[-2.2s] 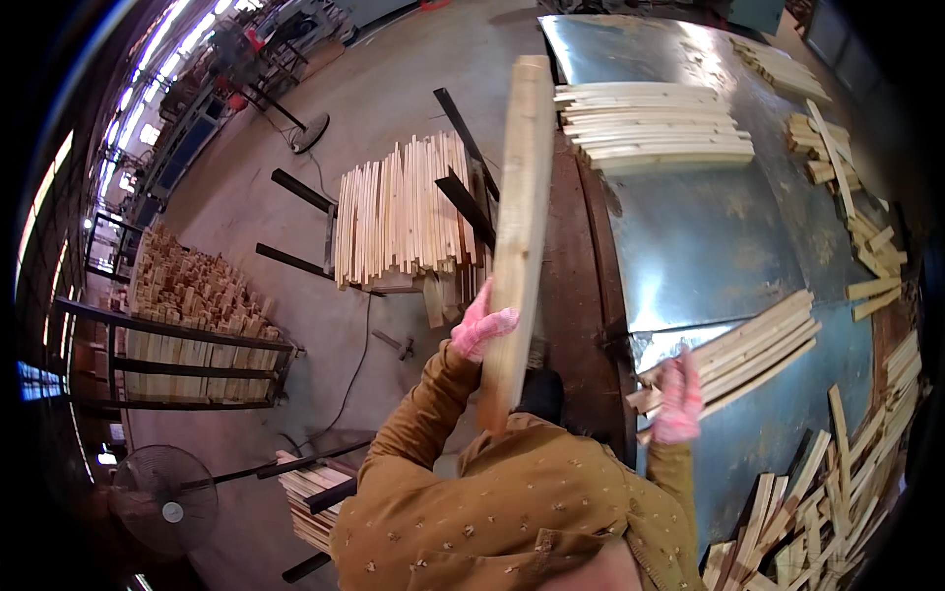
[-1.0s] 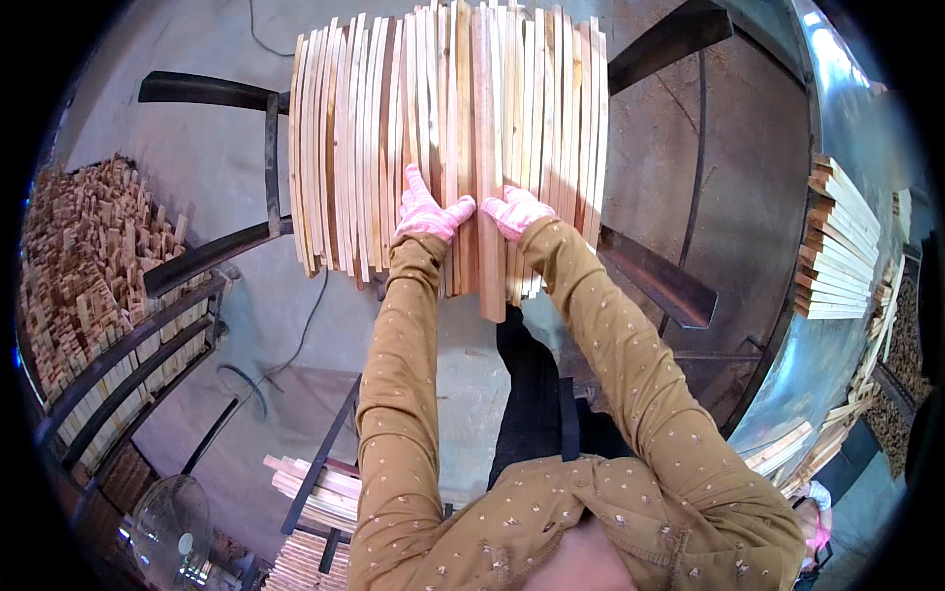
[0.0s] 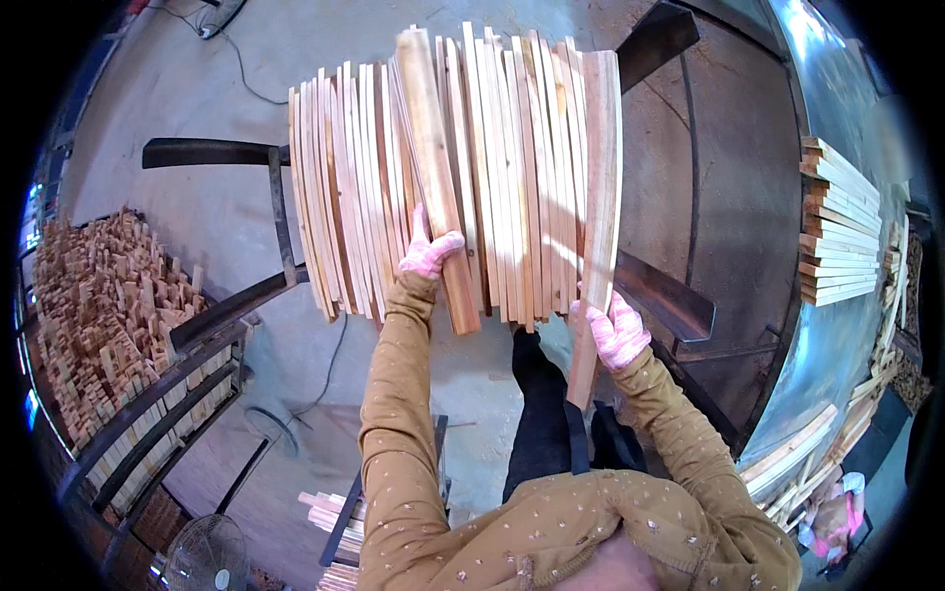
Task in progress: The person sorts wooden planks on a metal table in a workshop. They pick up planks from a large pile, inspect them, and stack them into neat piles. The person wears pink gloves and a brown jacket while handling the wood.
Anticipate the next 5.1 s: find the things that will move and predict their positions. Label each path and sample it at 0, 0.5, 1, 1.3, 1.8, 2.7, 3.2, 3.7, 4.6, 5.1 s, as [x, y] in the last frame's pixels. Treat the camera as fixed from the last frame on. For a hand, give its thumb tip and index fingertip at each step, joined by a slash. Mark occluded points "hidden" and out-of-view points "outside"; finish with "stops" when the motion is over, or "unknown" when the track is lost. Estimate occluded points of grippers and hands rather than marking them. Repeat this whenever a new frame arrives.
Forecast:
single wooden plank: [600, 222] [597, 215] [582, 232] [566, 231] [769, 473] outside [526, 585] [535, 589] hidden hidden
single wooden plank: hidden hidden hidden hidden hidden hidden hidden hidden [734, 542] [767, 484]
left hand: [455, 237]/[420, 206] [452, 233]/[387, 213] [421, 206]/[401, 203] [439, 195]/[408, 196] [784, 496]/[805, 463] [657, 576]/[663, 570] [672, 557]/[685, 553] [690, 543]/[705, 536] [740, 512]/[737, 503] [757, 469]/[773, 455]
right hand: [587, 307]/[584, 292] [593, 321]/[601, 293] [584, 337]/[592, 306] [597, 372]/[620, 327] [686, 512]/[726, 511] outside/[537, 590] [530, 577]/[522, 570] [533, 584]/[523, 579] [697, 553]/[723, 551] [712, 523]/[727, 518]

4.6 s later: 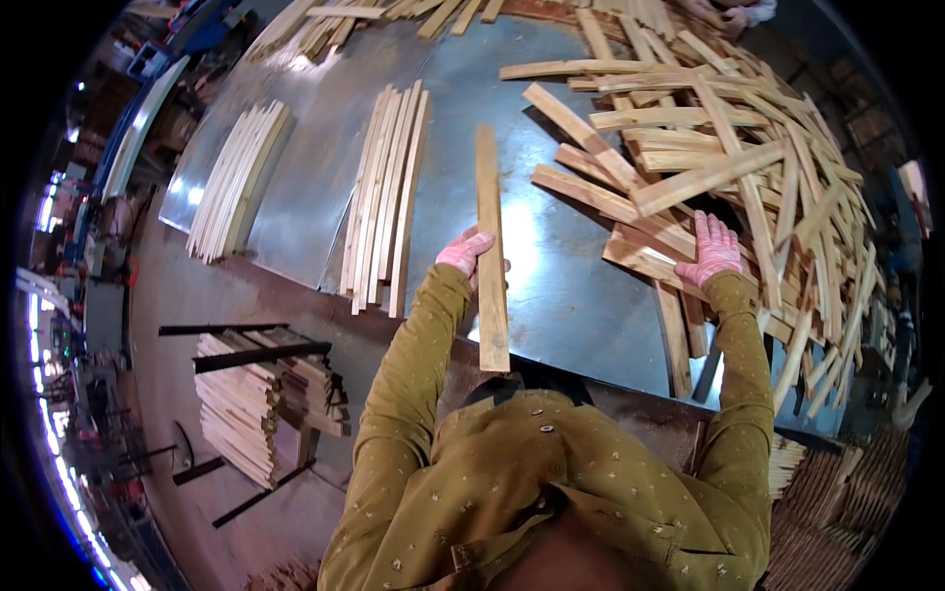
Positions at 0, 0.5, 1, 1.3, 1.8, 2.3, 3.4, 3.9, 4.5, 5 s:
single wooden plank: [490, 248] [416, 201] [401, 164] [401, 164] [401, 164] hidden hidden hidden hidden hidden
single wooden plank: hidden [555, 235] [484, 160] [481, 181] [492, 222] [445, 97] hidden hidden hidden hidden
single wooden plank: hidden hidden hidden [690, 251] [505, 171] [463, 105] hidden hidden hidden hidden
single wooden plank: hidden hidden [559, 192] [559, 192] [559, 192] [559, 192] [501, 193] [456, 186] [415, 180] [415, 180]
single wooden plank: [598, 148] [598, 148] [598, 148] [598, 148] [598, 148] [598, 148] [544, 140] [532, 183] [454, 244] [302, 198]
left hand: [485, 229]/[493, 230] [415, 217]/[398, 198] [480, 164]/[467, 150] [476, 188]/[465, 165] [491, 228]/[494, 221] [442, 91]/[433, 87] [502, 237]/[514, 242] [461, 231]/[433, 213] [462, 266]/[451, 238] [305, 245]/[291, 247]
right hand: [683, 271]/[699, 212] [571, 258]/[589, 221] [514, 260]/[517, 244] [696, 238]/[724, 214] [522, 213]/[533, 208] [553, 273]/[561, 259] [549, 228]/[570, 214] [536, 274]/[552, 256] [619, 256]/[593, 214] [660, 295]/[673, 225]

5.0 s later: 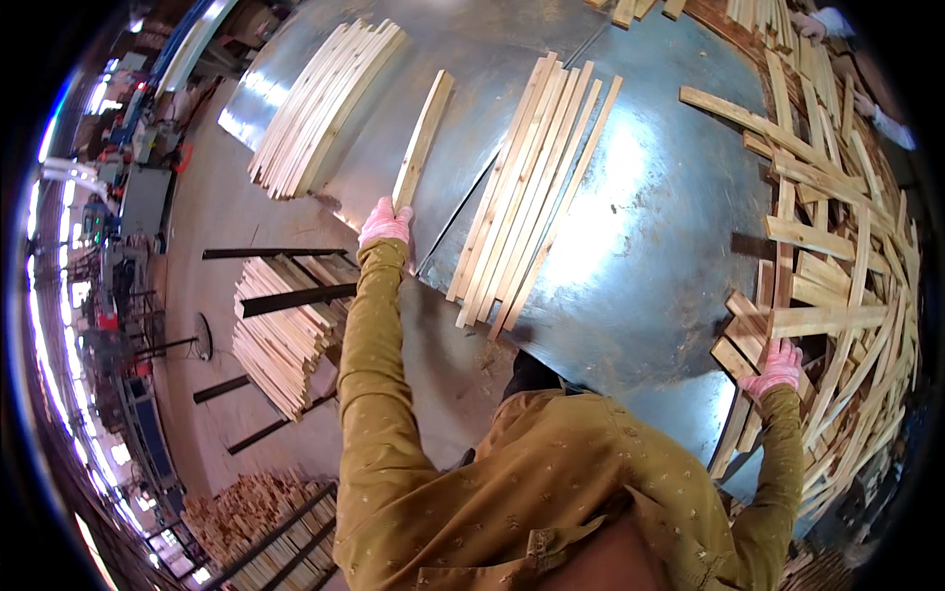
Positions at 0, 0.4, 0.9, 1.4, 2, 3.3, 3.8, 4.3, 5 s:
single wooden plank: [416, 155] [420, 198] stops
pair of wooden planks: [768, 362] [727, 401] [666, 264] [662, 251] [683, 283] [602, 204] hidden hidden hidden
single wooden plank: hidden hidden hidden [763, 333] [687, 330] [693, 75] [678, 85] stops
single wooden plank: hidden hidden hidden hidden hidden hidden [858, 338] [681, 283] [609, 225]
small bunch of wooden planks: hidden hidden hidden hidden hidden hidden hidden [836, 306] [704, 333]
left hand: [409, 212]/[390, 208] [488, 232]/[483, 214] [688, 258]/[684, 258] [672, 211]/[681, 224] [695, 269]/[674, 254] [570, 284]/[552, 243] [640, 284]/[639, 256] [641, 275]/[636, 276] [620, 314]/[616, 268]
right hand: [739, 390]/[778, 332] [708, 410]/[724, 380] [724, 334]/[753, 302] [760, 337]/[778, 314] [701, 321]/[691, 305] [713, 114]/[738, 101] [712, 316]/[716, 323] [799, 363]/[823, 348] [688, 393]/[734, 361]

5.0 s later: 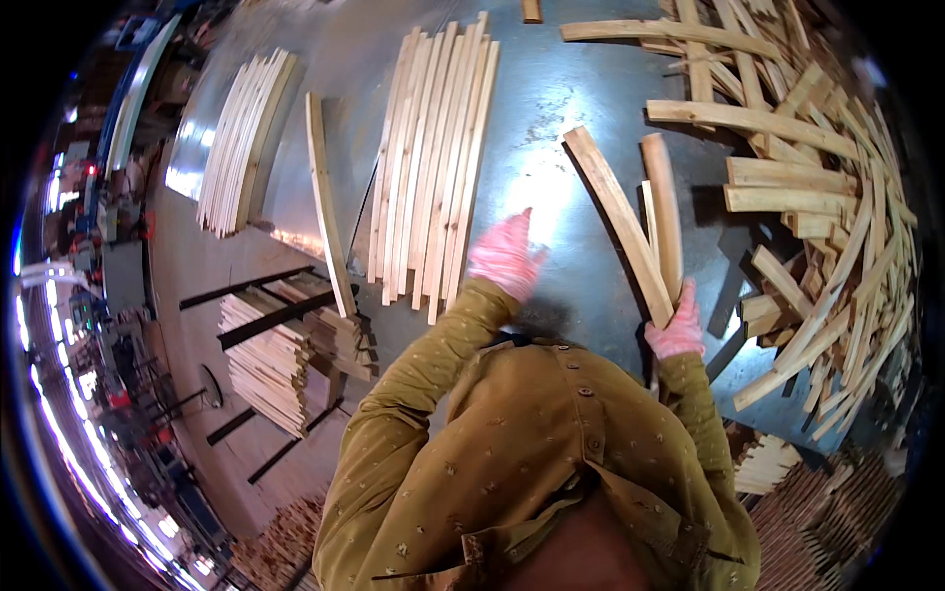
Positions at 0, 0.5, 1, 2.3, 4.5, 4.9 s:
row of stacked wooden planks: [430, 163] [430, 163] [430, 163] [430, 163] [368, 169] [295, 167]
single wooden plank: [325, 207] [325, 207] [325, 207] [325, 207] [303, 199] [194, 210]
small bunch of wooden planks: [650, 251] [610, 199] [617, 209] [506, 174] [428, 152] [335, 144]
left hand: [541, 254]/[524, 209] [589, 178]/[587, 188] [617, 252]/[618, 227] [490, 228]/[465, 230] [322, 216]/[315, 214] [212, 220]/[221, 213]
right hand: [650, 319]/[693, 273] [618, 194]/[604, 180] [632, 209]/[638, 184] [513, 229]/[528, 205] [403, 206]/[448, 156] [310, 199]/[353, 157]

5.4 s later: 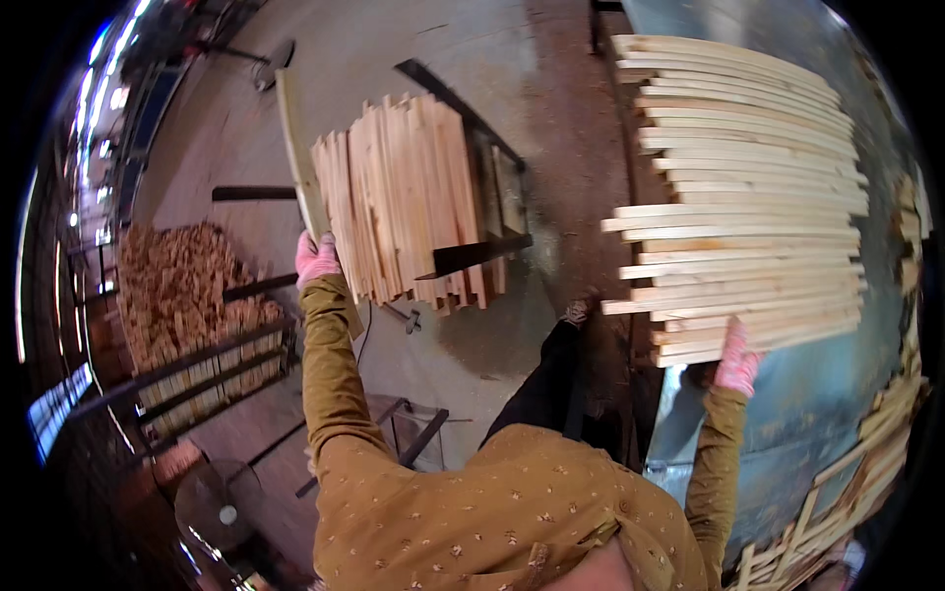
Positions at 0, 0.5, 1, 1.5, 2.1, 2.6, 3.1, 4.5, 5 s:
row of stacked wooden planks: [746, 281] [792, 132] stops
single wooden plank: [312, 199] [356, 211] hidden hidden hidden hidden hidden hidden hidden
single wooden plank: hidden hidden hidden outside [711, 546] [719, 520] [715, 492] [731, 455] [766, 463]
single wooden plank: hidden hidden hidden hidden [734, 500] [714, 487] stops
pair of wooden planks: hidden hidden hidden hidden hidden outside [715, 554] [715, 561] [731, 505]
left hand: [330, 230]/[323, 223] [356, 235]/[350, 240] [382, 155]/[376, 150] [726, 530]/[737, 513] [705, 552]/[707, 536] [710, 529]/[707, 520] [731, 481]/[732, 493] [748, 466]/[760, 438] [721, 501]/[716, 491]
right hand: [732, 319]/[763, 320] [803, 230]/[789, 231] [723, 271]/[735, 254] outside outside outside [686, 563]/[713, 561] [685, 586]/[694, 556] [681, 543]/[688, 535]

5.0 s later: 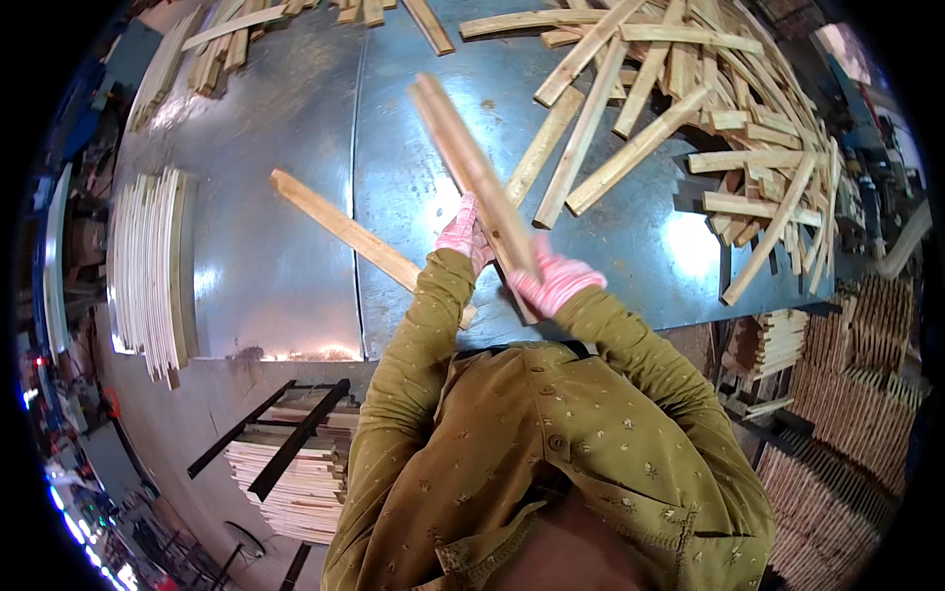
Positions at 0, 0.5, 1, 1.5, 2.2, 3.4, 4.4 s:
single wooden plank: [532, 163] [532, 163] [515, 186] outside outside stops
pair of wooden planks: [475, 192] [456, 217] [396, 193] [263, 208] [462, 163] [440, 139] [451, 134]
single wooden plank: [582, 130] [596, 146] [423, 212] [296, 249] [530, 172] [485, 115] [458, 69]
single wooden plank: [638, 149] [638, 149] [638, 149] [638, 149] [643, 146] [444, 172] [438, 154]
single wooden plank: [586, 49] [586, 49] [586, 49] [586, 49] [586, 49] [587, 45] [510, 19]
left hand: [478, 208]/[483, 210] [460, 215]/[460, 218] [417, 231]/[406, 221] [289, 246]/[274, 215] [477, 170]/[464, 176] [465, 179]/[441, 179] [480, 179]/[449, 172]
right hand: [512, 268]/[537, 238] [536, 192]/[572, 159] [520, 185]/[497, 164] [564, 35]/[570, 9] [608, 146]/[658, 148] [558, 55]/[605, 57] [598, 53]/[590, 34]

